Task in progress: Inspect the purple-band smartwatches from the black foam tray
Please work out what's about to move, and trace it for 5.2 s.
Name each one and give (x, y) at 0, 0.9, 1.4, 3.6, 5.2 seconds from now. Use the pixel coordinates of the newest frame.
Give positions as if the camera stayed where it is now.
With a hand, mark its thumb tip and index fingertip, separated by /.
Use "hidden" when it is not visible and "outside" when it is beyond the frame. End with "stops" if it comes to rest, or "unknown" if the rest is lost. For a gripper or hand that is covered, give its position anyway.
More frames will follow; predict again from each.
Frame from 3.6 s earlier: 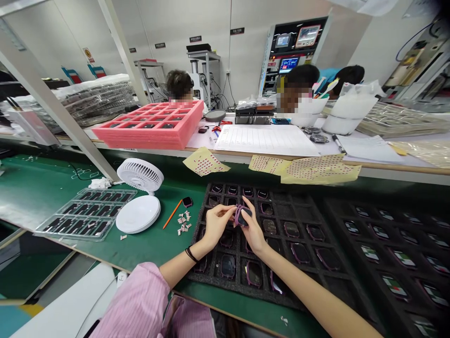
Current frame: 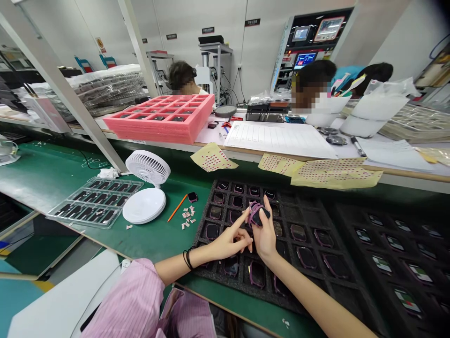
stack of purple smartwatches: hidden (255, 214) hidden hidden (277, 203)
left hand: (253, 240)/(248, 209) (246, 238)/(247, 209) (218, 228)/(222, 215) (254, 239)/(250, 205) (268, 205)/(262, 189)

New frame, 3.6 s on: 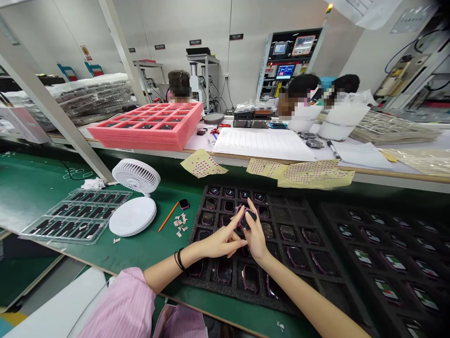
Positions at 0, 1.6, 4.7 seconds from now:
stack of purple smartwatches: hidden (266, 207) (297, 200)
left hand: (246, 244)/(241, 210) (258, 209)/(252, 193) (282, 202)/(300, 202)

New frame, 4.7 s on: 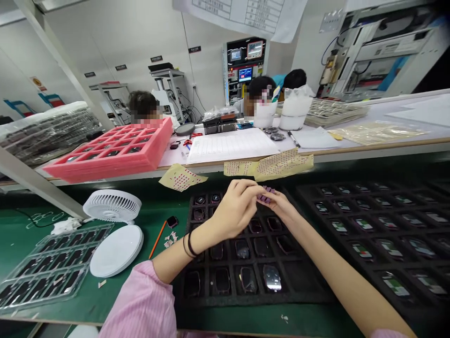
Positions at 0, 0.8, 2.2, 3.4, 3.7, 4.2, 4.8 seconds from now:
stack of purple smartwatches: (266, 196) (276, 188) hidden hidden hidden hidden hidden
stack of purple smartwatches: hidden hidden hidden (236, 200) (243, 205) stops
left hand: (254, 201)/(269, 197) (264, 192)/(271, 183) (271, 203)/(275, 201) (244, 208)/(243, 200) (243, 199)/(247, 200) (240, 200)/(246, 204) (242, 203)/(243, 205)

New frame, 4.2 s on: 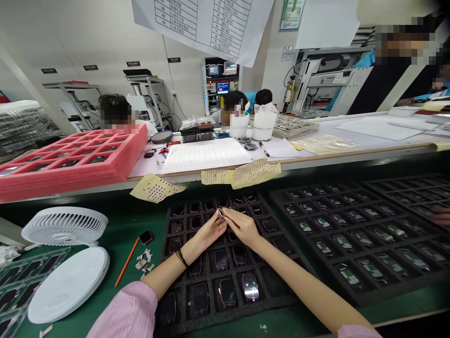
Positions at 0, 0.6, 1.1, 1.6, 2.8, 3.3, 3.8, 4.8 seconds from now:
stack of purple smartwatches: (221, 216) (221, 215) (221, 217) (215, 208) (198, 222) (179, 226) (184, 225) (207, 242)
left hand: (218, 209)/(225, 213) (220, 212)/(222, 214) (220, 211)/(223, 215) (214, 206)/(218, 205) (197, 230)/(204, 221) (176, 232)/(181, 222) (185, 233)/(190, 217) (148, 262)/(151, 263)
right hand: (227, 219)/(219, 212) (228, 218)/(219, 211) (226, 221)/(218, 209) (226, 219)/(223, 203) (230, 221)/(222, 218) (229, 223)/(221, 220) (212, 225)/(205, 216) (205, 231)/(199, 227)

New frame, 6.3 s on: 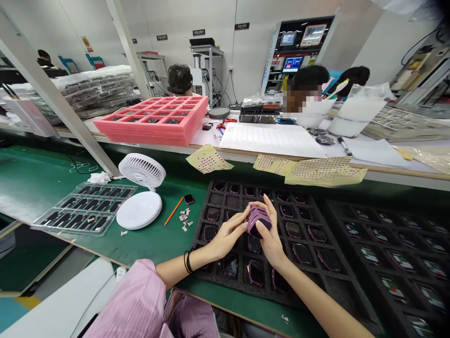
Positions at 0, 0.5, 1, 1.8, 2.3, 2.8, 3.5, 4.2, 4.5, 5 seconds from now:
stack of purple smartwatches: (258, 223) (248, 225) (251, 226) (260, 228) (269, 226) (252, 226) (250, 226) (246, 244) (246, 249) (237, 265)
left hand: (248, 224)/(252, 206) (189, 210)/(193, 211) (189, 212)/(189, 213) (243, 215)/(245, 212) (254, 228)/(261, 209) (218, 216)/(221, 217) (197, 208)/(193, 209) (236, 243)/(241, 247) (235, 250)/(241, 254) (233, 264)/(224, 251)
right hand: (258, 219)/(263, 197) (247, 219)/(252, 197) (251, 218)/(254, 197) (262, 223)/(269, 198) (270, 223)/(282, 199) (253, 219)/(261, 198) (253, 216)/(252, 199) (242, 225)/(235, 230) (241, 229)/(232, 233) (233, 246)/(224, 238)

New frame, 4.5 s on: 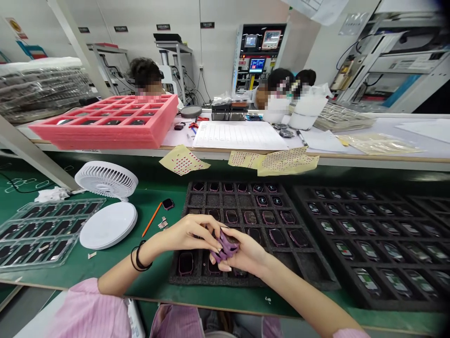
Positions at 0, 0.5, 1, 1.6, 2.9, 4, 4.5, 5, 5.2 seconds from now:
stack of purple smartwatches: (226, 247) (219, 266) (223, 254) (222, 248) (236, 229) (237, 204) (237, 208) (240, 200) (246, 199)
left hand: (215, 251)/(221, 253) (215, 266)/(205, 254) (179, 227)/(174, 228) (167, 228)/(168, 232) (232, 254)/(227, 217) (237, 210)/(241, 200) (243, 217)/(244, 202) (240, 210)/(235, 196) (236, 198)/(231, 193)
right hand: (220, 228)/(212, 234) (213, 247)/(205, 240) (217, 238)/(212, 225) (220, 234)/(215, 219) (235, 221)/(240, 200) (233, 204)/(241, 183) (237, 208)/(234, 207) (240, 204)/(240, 200) (244, 200)/(243, 197)

